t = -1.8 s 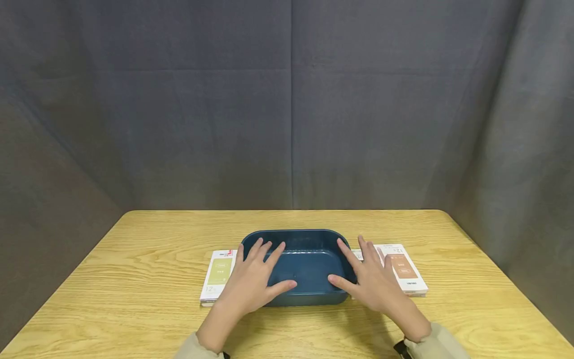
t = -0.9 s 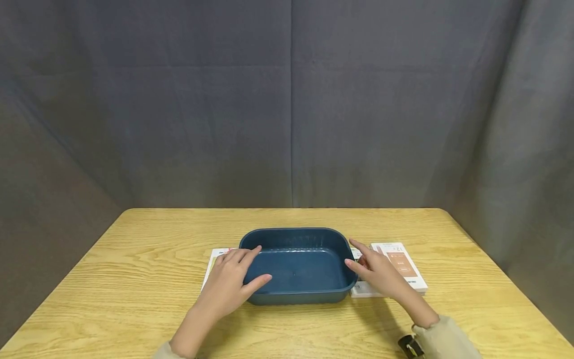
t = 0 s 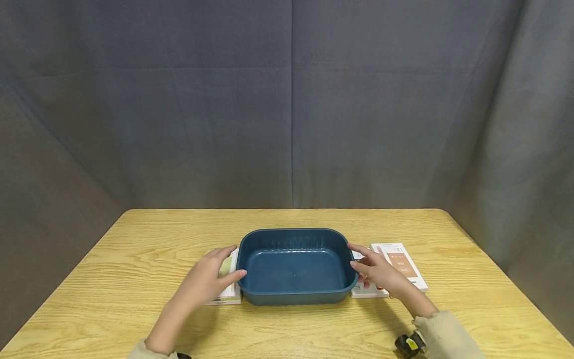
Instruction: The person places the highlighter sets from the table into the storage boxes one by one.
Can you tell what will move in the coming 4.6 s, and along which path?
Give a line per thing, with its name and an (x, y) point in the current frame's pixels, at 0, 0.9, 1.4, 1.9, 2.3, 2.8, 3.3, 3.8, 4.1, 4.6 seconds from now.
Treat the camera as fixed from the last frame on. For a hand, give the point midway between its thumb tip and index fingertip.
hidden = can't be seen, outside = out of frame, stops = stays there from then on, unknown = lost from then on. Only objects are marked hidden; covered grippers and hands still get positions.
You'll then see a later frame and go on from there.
left hand: (246, 254) (233, 254) (224, 257) (219, 254) (220, 257) (217, 259) (218, 257) stops

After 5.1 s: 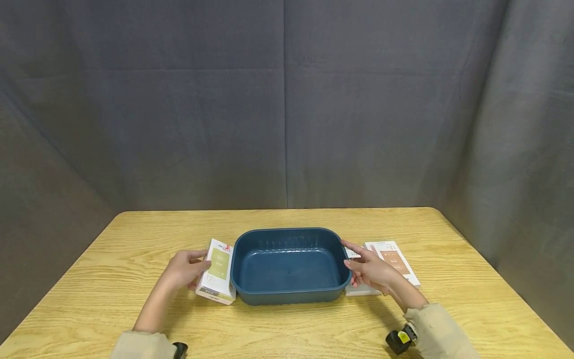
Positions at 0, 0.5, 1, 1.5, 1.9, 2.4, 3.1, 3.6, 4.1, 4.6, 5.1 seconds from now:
white highlighter box with green label: (216, 269) (217, 264) (214, 256) (212, 248) (210, 244) (214, 239) (229, 240) (239, 245) (246, 252) (254, 256) (256, 258)
left hand: (215, 253) (215, 248) (210, 240) (206, 233) (203, 230) (206, 226) (221, 226) (232, 232) (240, 235) (248, 240) (252, 242)

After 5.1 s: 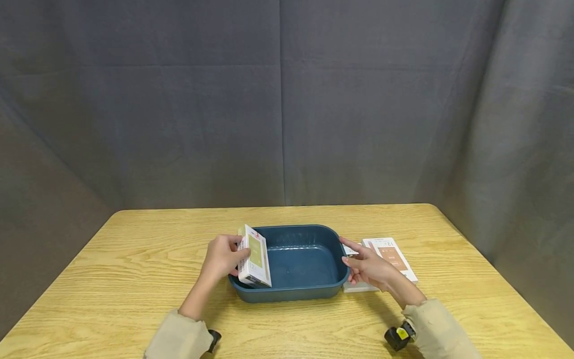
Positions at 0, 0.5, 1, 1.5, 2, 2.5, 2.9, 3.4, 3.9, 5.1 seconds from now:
white highlighter box with green label: (255, 256) (256, 258) (257, 259) (259, 260) (261, 266) stops
left hand: (250, 240) (251, 242) (251, 242) (251, 251) (254, 242) (254, 237) (249, 241) (244, 246) stops
right hand: (338, 244) (338, 244) (338, 244) (338, 244) (338, 245) (339, 244) (339, 245) (338, 244) (340, 245) (359, 248)

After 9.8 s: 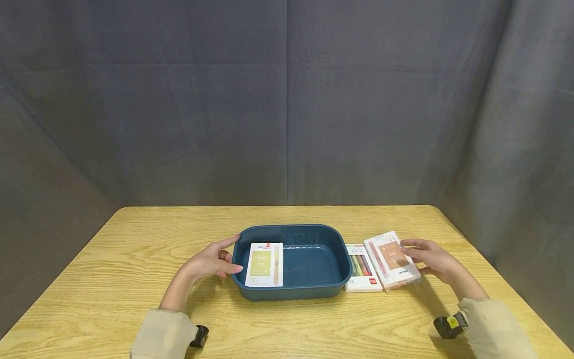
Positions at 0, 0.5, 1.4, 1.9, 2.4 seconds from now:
white highlighter box with orange-pink label: (391, 260) (391, 259) (394, 257) (397, 248) (394, 239)
right hand: (395, 244) (395, 242) (398, 242) (404, 233) (401, 229)

